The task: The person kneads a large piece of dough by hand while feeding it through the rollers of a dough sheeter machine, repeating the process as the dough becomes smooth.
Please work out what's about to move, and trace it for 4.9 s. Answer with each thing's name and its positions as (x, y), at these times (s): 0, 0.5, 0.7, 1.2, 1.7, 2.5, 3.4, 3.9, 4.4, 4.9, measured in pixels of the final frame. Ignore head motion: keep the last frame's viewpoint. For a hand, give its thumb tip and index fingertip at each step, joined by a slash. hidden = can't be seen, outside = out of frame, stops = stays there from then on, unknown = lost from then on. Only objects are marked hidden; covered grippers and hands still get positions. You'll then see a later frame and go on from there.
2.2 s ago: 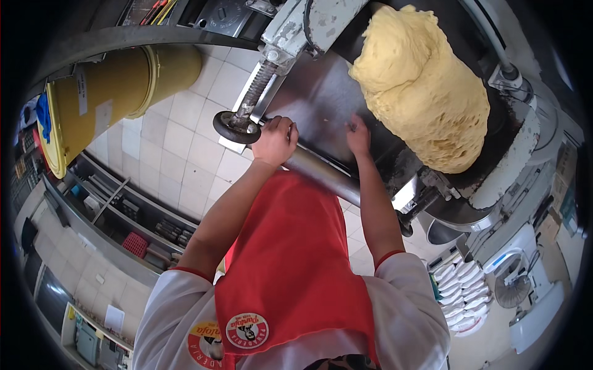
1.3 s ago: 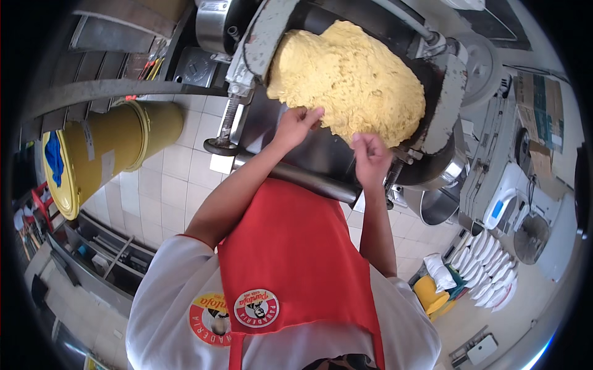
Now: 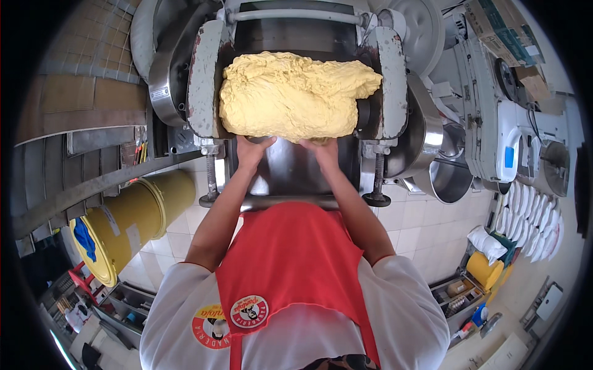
large yellow dough: (295, 97) (296, 95) (298, 92) (295, 106) (286, 99) (276, 104) (279, 99) (283, 102) (290, 114) (274, 105)
left hand: (273, 140)/(248, 127) (279, 130)/(269, 125) (273, 123)/(261, 124) (260, 153)/(237, 136) (262, 153)/(254, 142) (274, 124)/(275, 117) (263, 151)/(254, 144) (275, 136)/(259, 118) (244, 143)/(253, 141) (255, 167)/(253, 166)
right hand: (303, 144)/(320, 129) (306, 128)/(321, 124) (308, 138)/(326, 121) (284, 101)/(301, 100) (295, 140)/(301, 130) (289, 134)/(291, 123) (380, 188)/(377, 183) (305, 140)/(322, 127) (341, 140)/(342, 128) (336, 127)/(334, 122)

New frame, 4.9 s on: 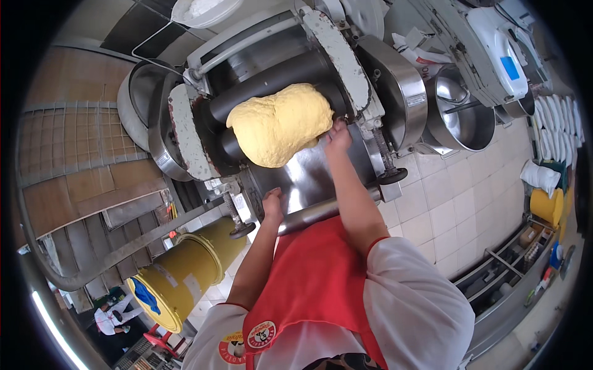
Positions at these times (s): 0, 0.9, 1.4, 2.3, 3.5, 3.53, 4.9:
large yellow dough: (280, 123) (312, 128) (320, 120) (308, 174) (288, 111) (293, 108) (297, 108)
left hand: (281, 185)/(280, 184) (305, 151)/(311, 144) (315, 169)/(299, 146) (295, 137)/(286, 131) (287, 165)/(280, 160) (294, 166)/(285, 161) (265, 142)/(267, 150)
right hand: (343, 123)/(339, 118) (327, 140)/(321, 131) (319, 162)/(319, 138) (325, 138)/(325, 122) (263, 100)/(271, 92) (265, 97)/(274, 89) (321, 116)/(324, 99)

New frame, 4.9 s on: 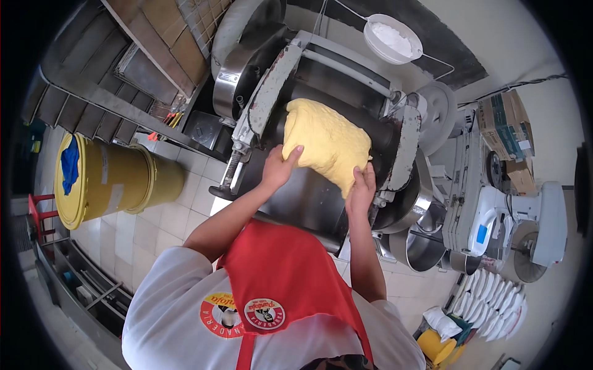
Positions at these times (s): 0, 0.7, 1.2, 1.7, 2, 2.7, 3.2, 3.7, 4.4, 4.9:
large yellow dough: (326, 143) (322, 131) (303, 154) (304, 196) (315, 158) (335, 145) (322, 149) (323, 158) (337, 141) (324, 138)
left hand: (303, 150)/(292, 155) (291, 144)/(309, 145) (295, 139)/(308, 135) (317, 179)/(325, 176) (294, 183)/(305, 188) (281, 180)/(269, 169) (302, 178)/(294, 155) (307, 164)/(308, 161) (302, 170)/(303, 172) (297, 131)/(314, 127)
right hand: (357, 169)/(364, 159) (355, 135)/(356, 134) (322, 203)/(325, 201) (309, 183)/(314, 178) (327, 110)/(335, 113) (315, 227)/(317, 224) (321, 199)/(343, 192) (355, 169)/(338, 159) (319, 136)/(323, 133) (350, 140)/(351, 135)

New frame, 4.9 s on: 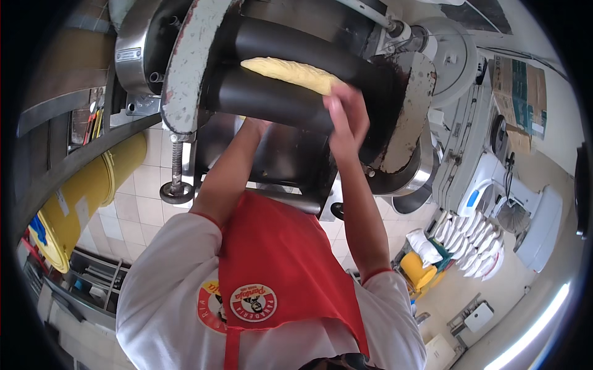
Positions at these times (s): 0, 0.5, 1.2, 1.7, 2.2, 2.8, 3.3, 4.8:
large yellow dough: (292, 75) (271, 121) (235, 144) (242, 143) (278, 118) (289, 96) (294, 104) (285, 101)
left hand: (253, 78)/(276, 69) (240, 90)/(261, 80) (211, 141)/(230, 132) (218, 145)/(237, 135) (247, 117)/(270, 108) (249, 89)/(243, 85) (262, 100)/(254, 100) (267, 135)/(264, 120)
right hand: (329, 106)/(329, 95) (311, 221)/(312, 219) (262, 189)/(266, 188) (268, 201)/(269, 197) (281, 152)/(286, 150) (274, 130)/(290, 108) (346, 203)/(351, 201) (327, 129)/(311, 114)

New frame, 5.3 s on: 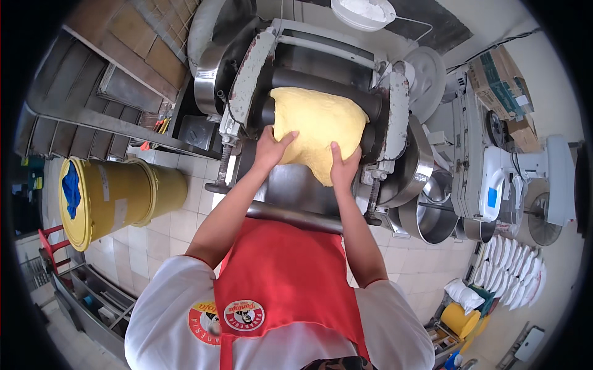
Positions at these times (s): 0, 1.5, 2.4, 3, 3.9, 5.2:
large yellow dough: (317, 127) (315, 116) (301, 122) (309, 119) (306, 120) (297, 129)
left hand: (293, 136)/(278, 127) (283, 150)/(265, 146) (287, 146)/(279, 134) (266, 130)/(262, 125) (281, 170)/(281, 171) (277, 172)/(265, 160)
right hand: (332, 145)/(353, 138) (343, 80)/(343, 78) (304, 163)/(303, 155) (313, 154)/(337, 142) (311, 113)/(319, 101) (309, 177)/(326, 166)

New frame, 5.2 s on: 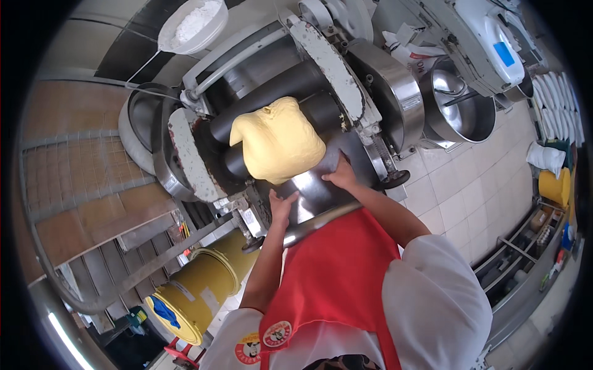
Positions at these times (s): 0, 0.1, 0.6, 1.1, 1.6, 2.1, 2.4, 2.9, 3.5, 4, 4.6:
large yellow dough: (278, 141) (277, 141) (279, 146) (271, 149) (273, 147) (274, 140) (271, 146) (274, 156) (288, 141) (292, 143) (293, 144)
left hand: (291, 189)/(276, 185) (294, 186)/(277, 179) (267, 175)/(280, 166) (266, 167)/(276, 166) (265, 157)/(270, 149) (269, 157)/(276, 152) (297, 180)/(285, 172) (312, 209)/(310, 189) (311, 175)/(296, 163) (311, 185)/(283, 171) (303, 170)/(299, 165)
right hand: (321, 171)/(327, 149) (317, 170)/(319, 149) (316, 160)/(305, 157) (303, 160)/(295, 167) (309, 175)/(315, 149) (323, 178)/(333, 152) (315, 183)/(323, 150) (321, 205)/(315, 194) (305, 170)/(304, 150) (318, 183)/(315, 152) (299, 171)/(299, 156)

